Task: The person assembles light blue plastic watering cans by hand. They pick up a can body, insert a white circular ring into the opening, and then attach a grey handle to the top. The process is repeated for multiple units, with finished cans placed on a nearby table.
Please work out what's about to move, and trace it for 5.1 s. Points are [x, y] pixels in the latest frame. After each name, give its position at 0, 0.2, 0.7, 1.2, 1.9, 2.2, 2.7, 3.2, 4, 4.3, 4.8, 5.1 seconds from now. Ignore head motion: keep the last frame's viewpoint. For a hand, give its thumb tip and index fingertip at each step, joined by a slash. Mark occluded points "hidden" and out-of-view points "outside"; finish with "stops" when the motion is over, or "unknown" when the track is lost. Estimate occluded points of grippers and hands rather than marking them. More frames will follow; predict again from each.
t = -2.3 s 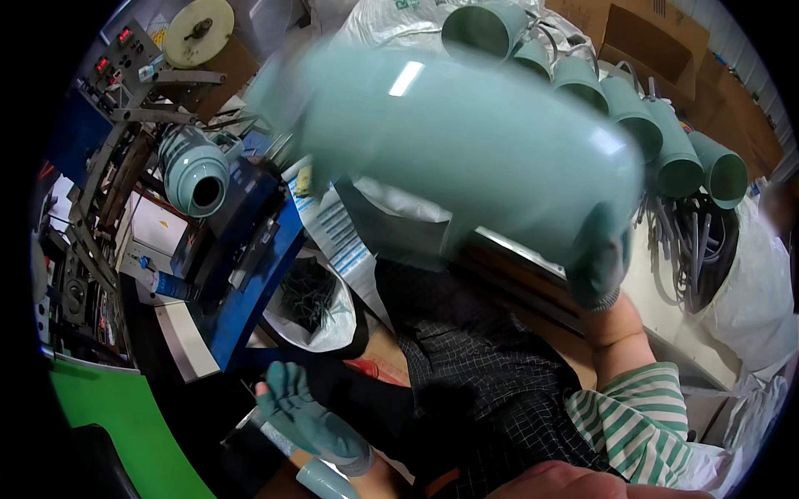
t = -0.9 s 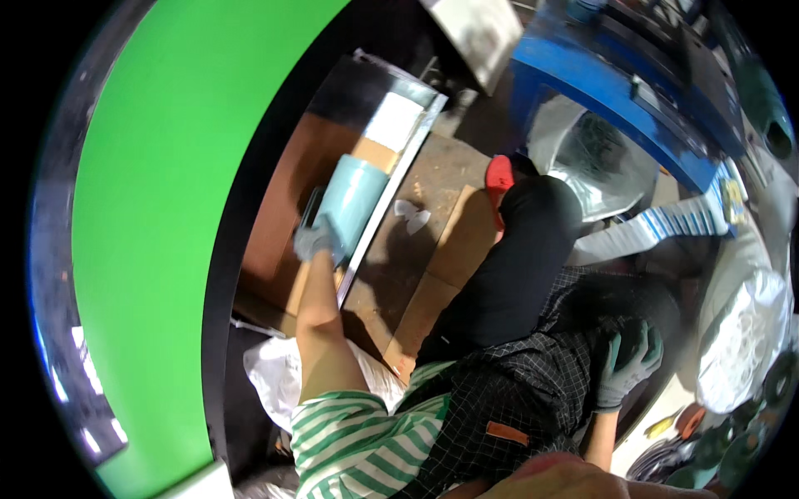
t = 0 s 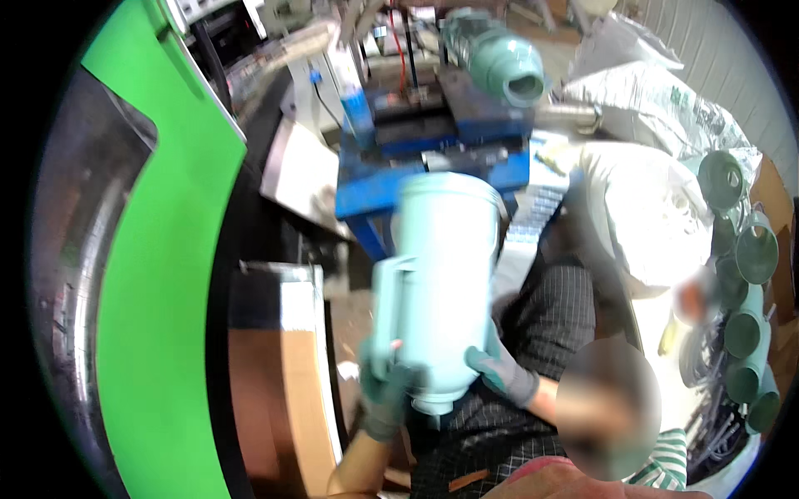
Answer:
light blue plastic can: [441, 287] [501, 349] [515, 347] [500, 351] [504, 353] [515, 363] [490, 256] [523, 337] [524, 339] [518, 336] [481, 335] [496, 325]
white plastic ring: hidden hidden hidden hidden hidden hidden hidden hidden [645, 224] [644, 220] [502, 332] hidden
left hand: [400, 364]/[387, 340] [462, 342]/[466, 315] [508, 374]/[515, 353] [496, 380]/[491, 371] [512, 396]/[516, 366] [511, 411]/[523, 383] [505, 317]/[477, 260] [537, 379]/[521, 320] [544, 369]/[540, 314] [529, 357]/[519, 310] [508, 350]/[490, 339] [508, 350]/[510, 313]
right hand: [466, 357]/[471, 308] [542, 327]/[485, 362] [495, 380]/[517, 312] [484, 366]/[486, 327] [494, 385]/[489, 340] [515, 406]/[506, 349] [485, 304]/[486, 243] [621, 267]/[622, 262] [634, 236]/[640, 232] [640, 222]/[642, 213] [511, 363]/[506, 331] [513, 356]/[506, 339]

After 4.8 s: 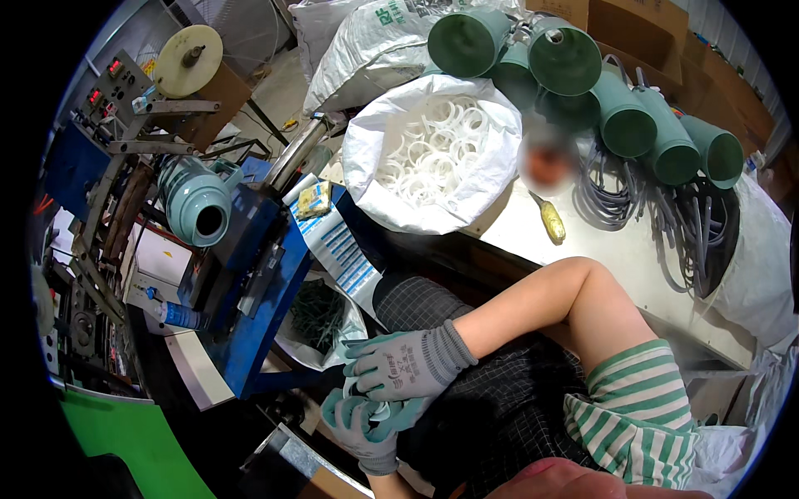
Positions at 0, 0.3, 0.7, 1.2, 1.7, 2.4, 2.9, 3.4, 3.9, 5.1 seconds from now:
light blue plastic can: [195, 200] [195, 200] [195, 200] [195, 200] [195, 200] [195, 200] hidden hidden hidden [214, 221]
light blue plastic can: [375, 402] [383, 383] [390, 373] [406, 382] [401, 387] [401, 387] [420, 365] [407, 370] [418, 370] [376, 150]
strip of blue and white labels: [337, 249] [337, 249] [337, 249] [337, 249] [336, 255] [336, 249] [335, 267] stops
small blue and white sticker: hidden hidden hidden hidden hidden [352, 291] [354, 336] [358, 394] [375, 388] hidden
left hand: [399, 399]/[373, 408] [392, 405]/[362, 383] [362, 392]/[357, 384] [376, 395]/[362, 387] [343, 327]/[313, 313] [345, 296]/[338, 293] [406, 364]/[397, 361] [357, 407]/[355, 402] [375, 403]/[360, 409] [301, 267]/[272, 254]
right hand: [401, 414]/[374, 397] [400, 406]/[381, 401] [402, 407]/[392, 398] [365, 285]/[359, 276] [363, 266]/[355, 264] [370, 253]/[364, 252] [485, 324]/[475, 337] [512, 391]/[484, 315] [520, 393]/[494, 319] [523, 159]/[499, 142]

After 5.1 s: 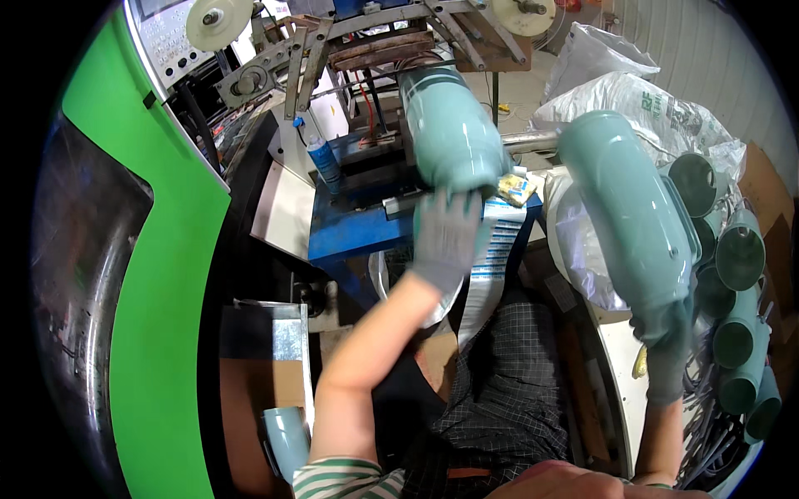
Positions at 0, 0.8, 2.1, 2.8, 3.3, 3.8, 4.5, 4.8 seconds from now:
light blue plastic can: [452, 128] [463, 392] [476, 386] [454, 381] [497, 391] [489, 398] [466, 404] [450, 423]
light blue plastic can: [628, 212] [443, 95] [392, 129] stops
grey curved plastic handle: hidden hidden [678, 362] [379, 245] [444, 284] [437, 293] [426, 304] [391, 372]
left hand: [486, 226]/[474, 196] [458, 427]/[464, 424] [448, 439]/[438, 401] [343, 311]/[353, 316] [436, 317]/[448, 323] [478, 423]/[470, 409] [466, 456]/[461, 429] [442, 448]/[438, 414]
right hand: [685, 300]/[675, 274] [473, 92]/[442, 86] [693, 360]/[700, 356] [460, 428]/[462, 383] [507, 426]/[530, 352] [497, 422]/[514, 344] [483, 336]/[471, 306] [486, 371]/[474, 329]

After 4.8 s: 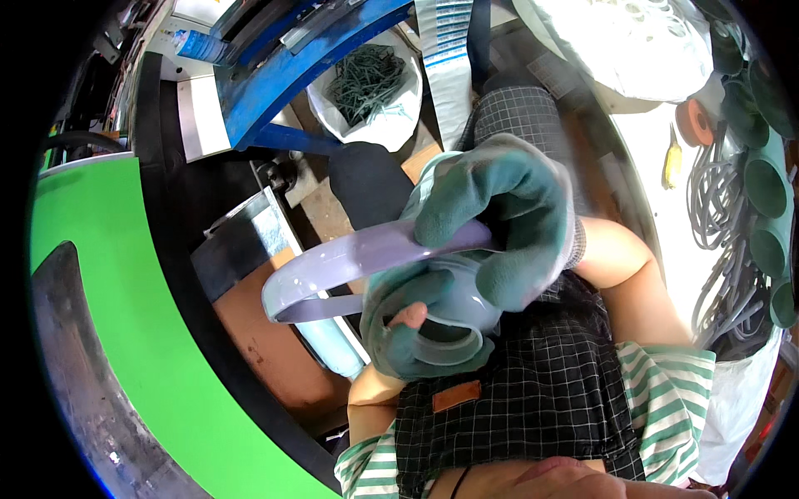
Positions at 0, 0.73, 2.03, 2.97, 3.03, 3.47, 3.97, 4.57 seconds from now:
light blue plastic can: [443, 287] [782, 168] hidden hidden hidden hidden hidden hidden
light blue plastic can: [331, 343] [331, 343] [330, 324] [287, 202] [343, 172] [432, 199] [399, 220] [428, 222]
left hand: [446, 316]/[427, 273] [394, 234]/[312, 146] [318, 317]/[311, 323] [294, 310]/[282, 296] [315, 285]/[303, 260] [424, 215]/[402, 172] [441, 248]/[416, 222] [469, 269]/[454, 239]
right hand: [462, 217]/[418, 147] [777, 237]/[763, 194] [531, 173]/[518, 157] [451, 175]/[437, 160] [450, 175]/[429, 158] [509, 204]/[490, 226] [418, 236]/[390, 188] [434, 254]/[411, 195]

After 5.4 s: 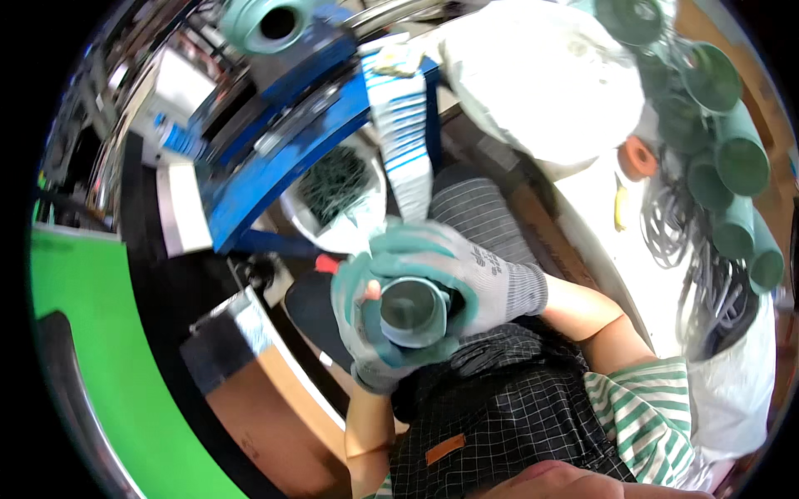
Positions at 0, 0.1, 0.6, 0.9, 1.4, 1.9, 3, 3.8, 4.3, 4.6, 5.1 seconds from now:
light blue plastic can: [409, 299] [440, 295] [433, 297] [431, 296] [422, 295] [404, 293] [411, 283] [414, 293] stops
white plastic ring: hidden hidden [554, 89] [524, 114] [409, 291] hidden hidden hidden hidden hidden hidden
strip of blue and white labels: [402, 131] [402, 131] [402, 131] [402, 131] [402, 131] [402, 131] [402, 131] [402, 131] [402, 127] [412, 117] [399, 127]
small blue and white sticker: hidden hidden hidden hidden hidden hidden hidden hidden hidden [411, 174] [357, 247]
left hand: [452, 321]/[369, 274] [473, 337]/[412, 273] [469, 338]/[423, 286] [448, 315]/[407, 282] [421, 309]/[402, 288] [414, 317]/[400, 307] [397, 310]/[384, 294] [375, 291]/[370, 272] [392, 201]/[361, 168] [406, 183]/[394, 165] [358, 257]/[355, 255]
right hand: [432, 326]/[388, 265] [495, 260]/[480, 230] [544, 105]/[548, 101] [509, 127]/[510, 121] [419, 288]/[405, 274] [429, 324]/[412, 300] [417, 327]/[408, 310] [423, 164]/[427, 147] [431, 152]/[420, 151] [445, 144]/[437, 146] [503, 214]/[492, 205]

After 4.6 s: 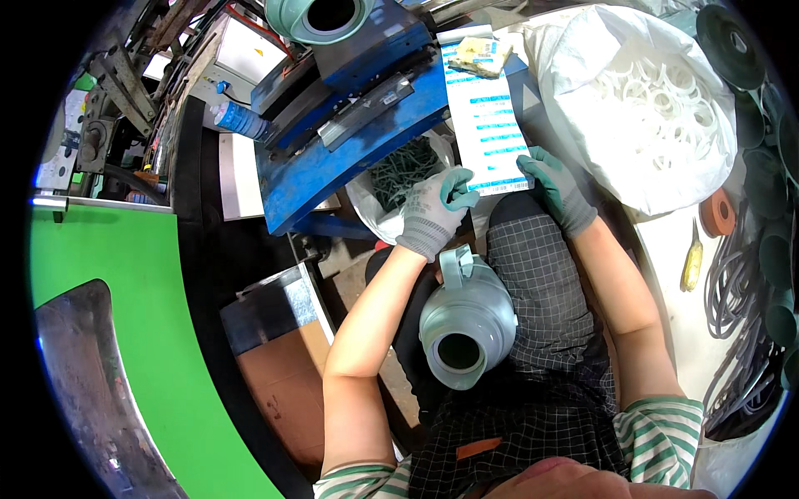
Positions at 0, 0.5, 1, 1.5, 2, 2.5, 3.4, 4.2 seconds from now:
light blue plastic can: [320, 16] [320, 16] [320, 16] [320, 16] [320, 16] [284, 5] [448, 368] [481, 375]
light blue plastic can: [467, 324] [467, 324] [481, 322] [470, 328] [478, 341] [632, 156] outside outside
strip of blue and white labels: [487, 125] [471, 135] stops
small blue and white sticker: [481, 188] [414, 262] [474, 334] [422, 318] [380, 262] hidden hidden hidden
left hand: [473, 198]/[463, 176] [413, 272]/[410, 269] [454, 348]/[454, 336] [410, 328]/[408, 321] [410, 300]/[382, 278] [396, 48]/[345, 24] [448, 387]/[420, 396] [457, 397]/[432, 400]
right hand: [521, 159]/[512, 159] [572, 256]/[562, 239] [570, 402]/[583, 313] [549, 408]/[589, 320] [596, 392]/[593, 306] [697, 310]/[708, 242] outside [716, 258]/[733, 259]

